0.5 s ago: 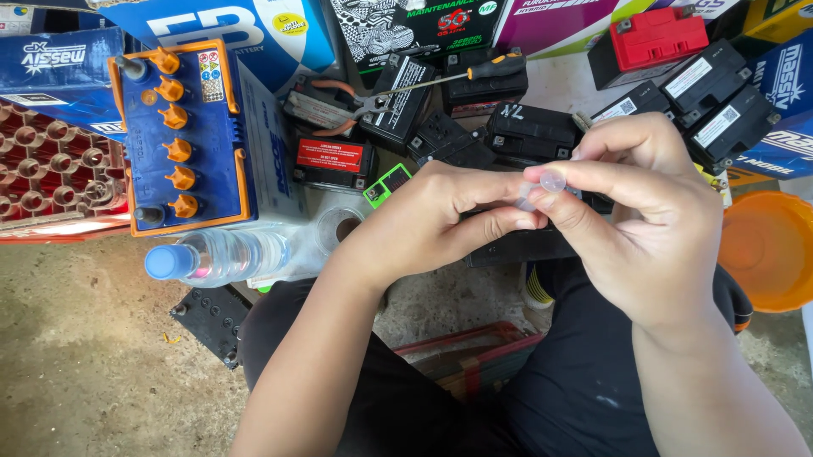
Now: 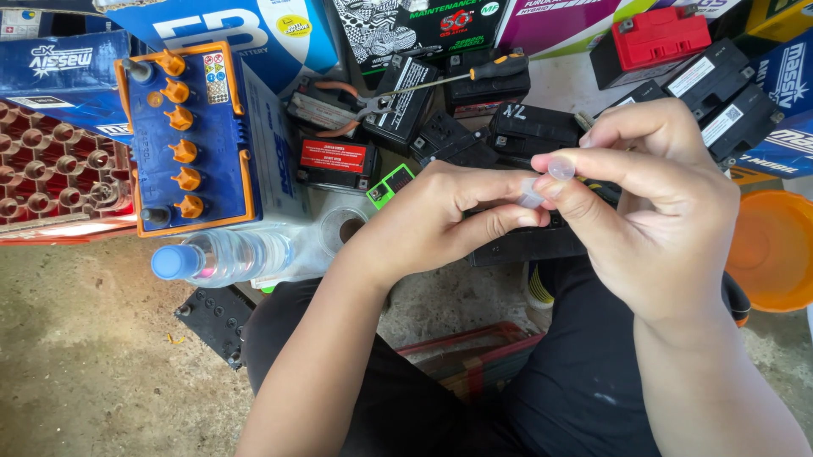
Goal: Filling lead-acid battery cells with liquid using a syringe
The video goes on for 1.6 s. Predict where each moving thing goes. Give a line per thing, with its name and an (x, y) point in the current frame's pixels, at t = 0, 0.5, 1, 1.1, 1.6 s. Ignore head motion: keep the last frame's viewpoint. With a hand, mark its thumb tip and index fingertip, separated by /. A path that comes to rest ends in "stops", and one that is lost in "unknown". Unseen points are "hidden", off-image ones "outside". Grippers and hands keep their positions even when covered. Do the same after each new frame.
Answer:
right hand: (538, 182)/(557, 160) (548, 169)/(570, 148) (553, 159)/(574, 138) (554, 155)/(576, 136) (557, 149)/(583, 124)

